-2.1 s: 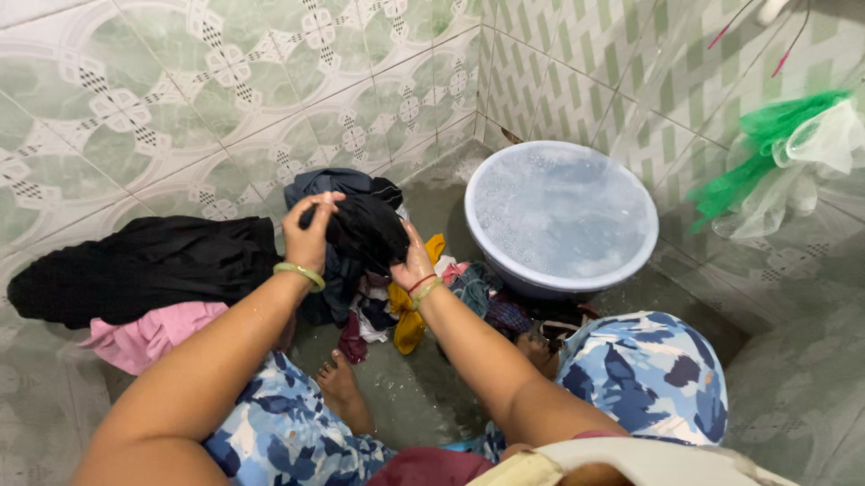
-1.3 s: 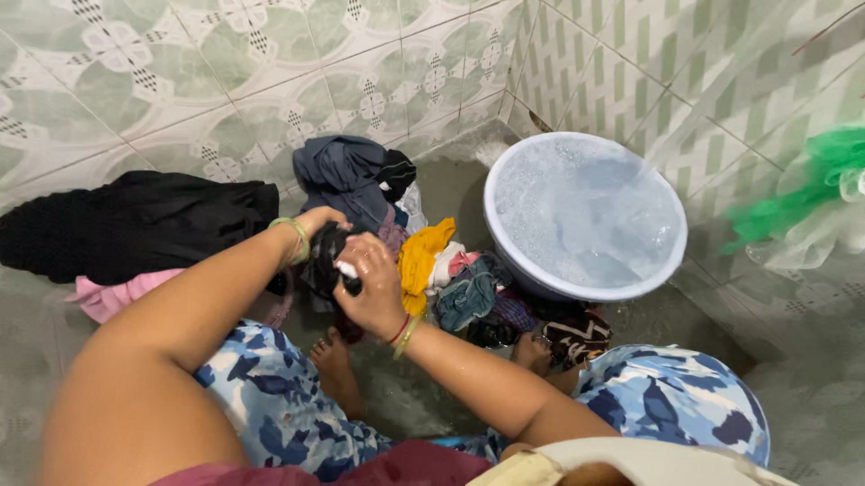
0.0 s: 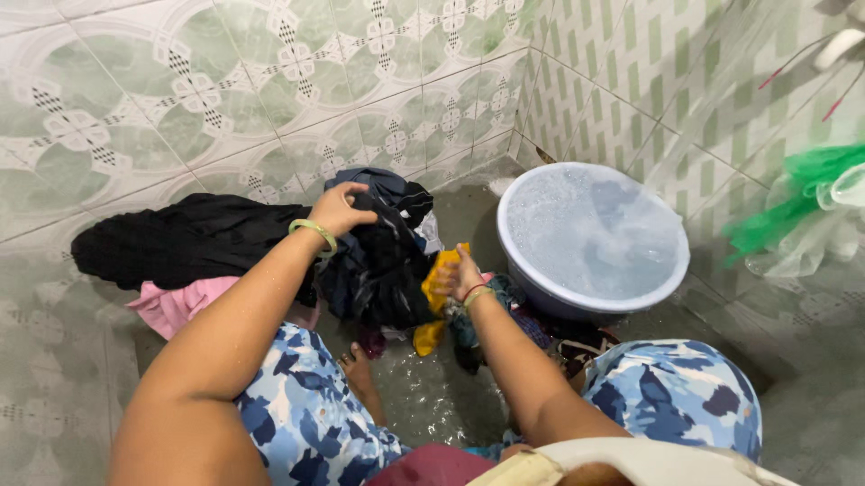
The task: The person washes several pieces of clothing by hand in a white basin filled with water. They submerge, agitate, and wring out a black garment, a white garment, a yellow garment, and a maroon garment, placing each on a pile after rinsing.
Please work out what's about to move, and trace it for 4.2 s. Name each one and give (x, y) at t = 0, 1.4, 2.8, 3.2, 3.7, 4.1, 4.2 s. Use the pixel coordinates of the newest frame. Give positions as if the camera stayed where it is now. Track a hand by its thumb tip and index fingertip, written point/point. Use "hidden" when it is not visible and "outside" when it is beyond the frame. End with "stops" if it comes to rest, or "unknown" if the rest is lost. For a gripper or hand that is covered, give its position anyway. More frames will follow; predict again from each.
black garment with grey stripes: (378, 267) (385, 241) (207, 232) (216, 234) (228, 235) stops
left hand: (375, 217)/(365, 186) (365, 202)/(370, 155) (144, 241)/(130, 223) (150, 247)/(127, 234) (369, 240)/(368, 233) (414, 297)/(408, 290) (411, 308)/(396, 300)
right hand: (459, 242)/(442, 263) (374, 292)/(415, 232) (258, 278)/(227, 237) (489, 222)/(464, 208) (526, 229)/(522, 208) (529, 248)/(523, 228) (533, 252)/(528, 233)

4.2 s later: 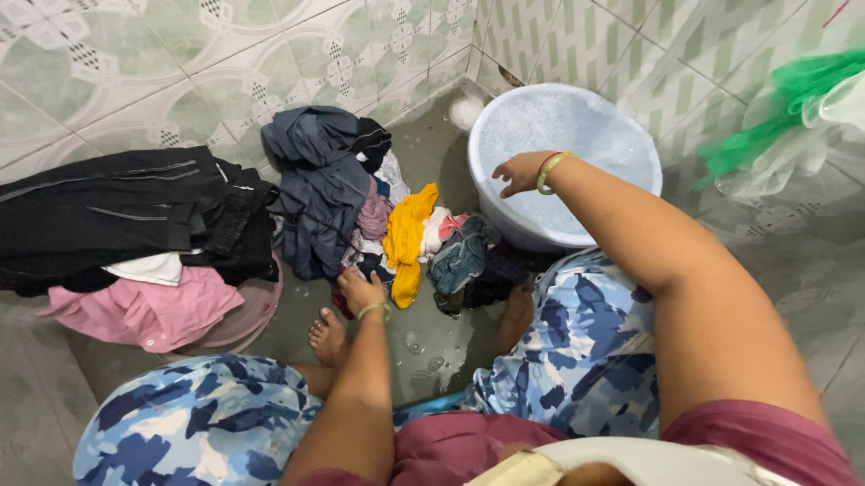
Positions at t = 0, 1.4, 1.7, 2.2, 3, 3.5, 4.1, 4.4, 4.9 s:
white and navy garment: (368, 261) (401, 190) (446, 168) (560, 132) (537, 151) (540, 165) (558, 160) (531, 185) (573, 138)
left hand: (376, 270)/(357, 264) (385, 201)/(373, 185) (412, 196)/(407, 179) (476, 198)/(467, 182) (523, 186)/(526, 163) (517, 186)/(514, 184) (525, 172)/(520, 162) (519, 197)/(514, 187) (530, 152)/(522, 122)
right hand: (504, 198)/(495, 175) (449, 218)/(425, 163) (435, 204)/(426, 137) (565, 108)/(572, 70) (558, 195)/(556, 170) (560, 176)/(560, 161) (566, 177)/(577, 161) (551, 194)/(550, 185) (594, 162)/(588, 140)

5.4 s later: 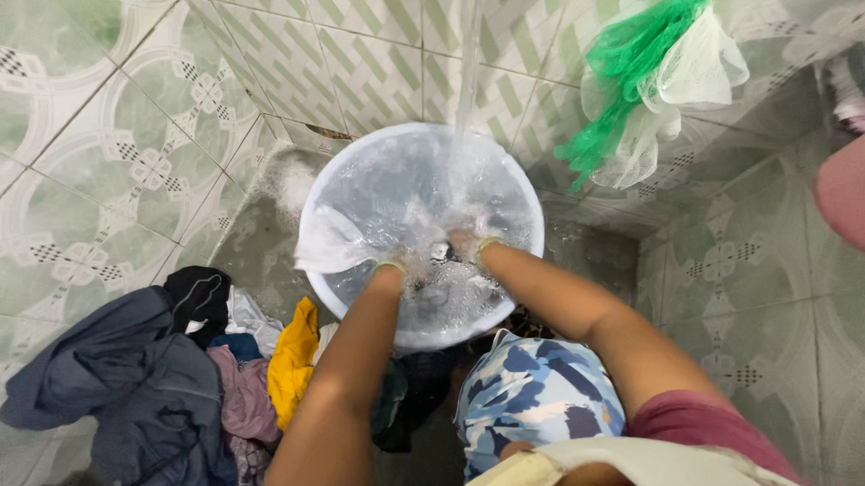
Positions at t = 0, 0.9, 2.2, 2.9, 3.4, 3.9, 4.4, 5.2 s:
white and navy garment: (412, 250) (419, 230) (420, 217) (411, 223) (407, 230) (404, 233) (467, 215) (413, 243)
left hand: (420, 271)/(414, 253) (353, 240)/(375, 233) (396, 231)/(380, 209) (396, 244)/(380, 222) (397, 238)/(382, 212) (394, 271)/(386, 262) (402, 265)/(398, 263) (392, 270)/(387, 271)
right hand: (449, 243)/(439, 232) (453, 205)/(454, 195) (439, 233)/(433, 189) (448, 217)/(446, 207) (424, 266)/(418, 242) (443, 287)/(444, 278) (466, 139)/(489, 126) (400, 210)/(414, 199)

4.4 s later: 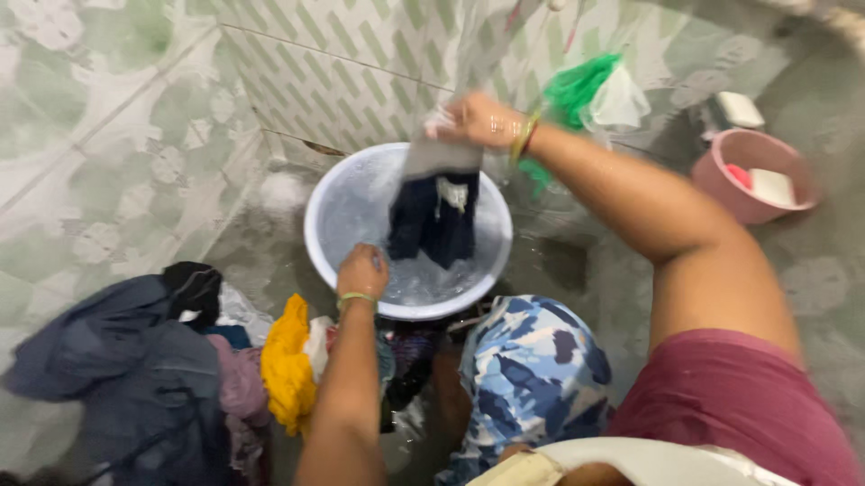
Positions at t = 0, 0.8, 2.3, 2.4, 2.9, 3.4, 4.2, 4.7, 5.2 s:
white and navy garment: (437, 200) (391, 231) (396, 150) (392, 197) (403, 252) (409, 239) (410, 229) (398, 237) (402, 212)
left hand: (381, 257)/(377, 255) (372, 262)/(367, 264) (370, 266)/(366, 270) (367, 265)/(363, 267) (383, 247)/(375, 223) (384, 256)/(378, 254) (405, 251)/(389, 227) (388, 243)/(358, 228) (358, 235)/(360, 205)
right hand: (433, 136)/(450, 129) (380, 202)/(391, 194) (398, 83)/(399, 66) (393, 148)/(385, 132) (407, 244)/(399, 218) (417, 241)/(417, 234) (438, 232)/(416, 209) (414, 227)/(402, 218) (448, 197)/(424, 158)

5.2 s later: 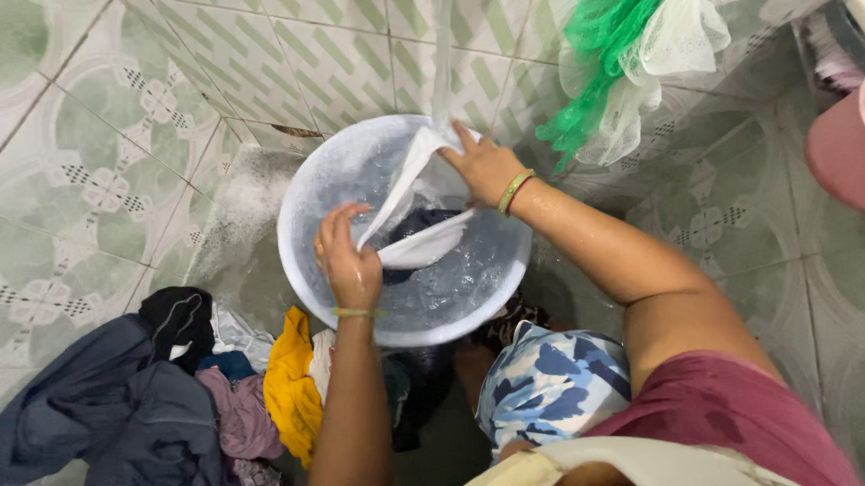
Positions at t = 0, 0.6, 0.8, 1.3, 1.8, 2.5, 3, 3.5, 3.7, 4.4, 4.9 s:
white and navy garment: (416, 219) (417, 239) (423, 235) (421, 217) (420, 241) (422, 232) (416, 233) (412, 249) (414, 248) (372, 175) (367, 246)
left hand: (367, 251)/(365, 216) (399, 269)/(403, 244) (399, 259)/(404, 237) (373, 212)/(362, 179) (407, 252)/(405, 240) (394, 242)/(391, 241) (406, 214)/(403, 197) (408, 249)/(402, 235) (404, 254)/(396, 231) (393, 251)/(340, 226) (362, 288)/(327, 208)
right hand: (469, 195)/(438, 150) (446, 261)/(430, 241) (447, 260)/(431, 248) (474, 212)/(436, 163) (445, 254)/(428, 229) (438, 237)/(430, 219) (420, 246)/(416, 211) (425, 260)/(425, 254) (427, 260)/(430, 256) (418, 123)/(402, 92) (429, 193)/(410, 203)

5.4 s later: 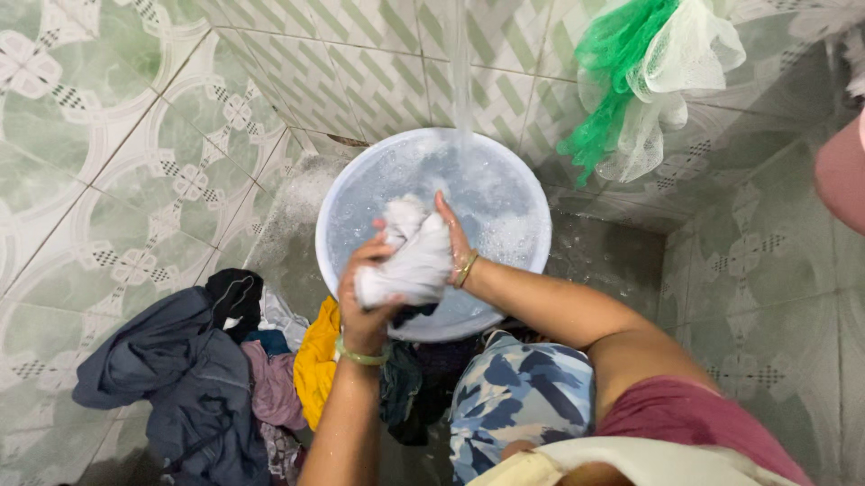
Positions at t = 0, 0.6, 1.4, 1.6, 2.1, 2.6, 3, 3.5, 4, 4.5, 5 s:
white and navy garment: (409, 257) (385, 269) (405, 245) (406, 261) (359, 275) (363, 307) (389, 332) (329, 359) (179, 475) (169, 474) outside
white plastic basin: (434, 234) (434, 234) (434, 234) (434, 234) (434, 234) (434, 234) (434, 234) (434, 234) (464, 278) (446, 287) (444, 307)
left hand: (395, 291)/(385, 263) (407, 218)/(406, 222) (415, 293)/(427, 280) (422, 308)/(413, 297) (323, 238)/(331, 252) (386, 246)/(379, 263) (417, 271)/(412, 300) (302, 337)/(323, 339) (185, 427)/(142, 409) (54, 478)/(55, 473) outside/(59, 466)
right hand: (435, 193)/(385, 212) (392, 337)/(361, 332) (424, 215)/(405, 241) (416, 220)/(396, 231) (382, 269)/(367, 259) (359, 393)/(347, 389) (381, 418)/(379, 408) (383, 370)/(370, 357) (361, 339)/(368, 312) (348, 349)/(331, 314) (311, 420)/(263, 352)

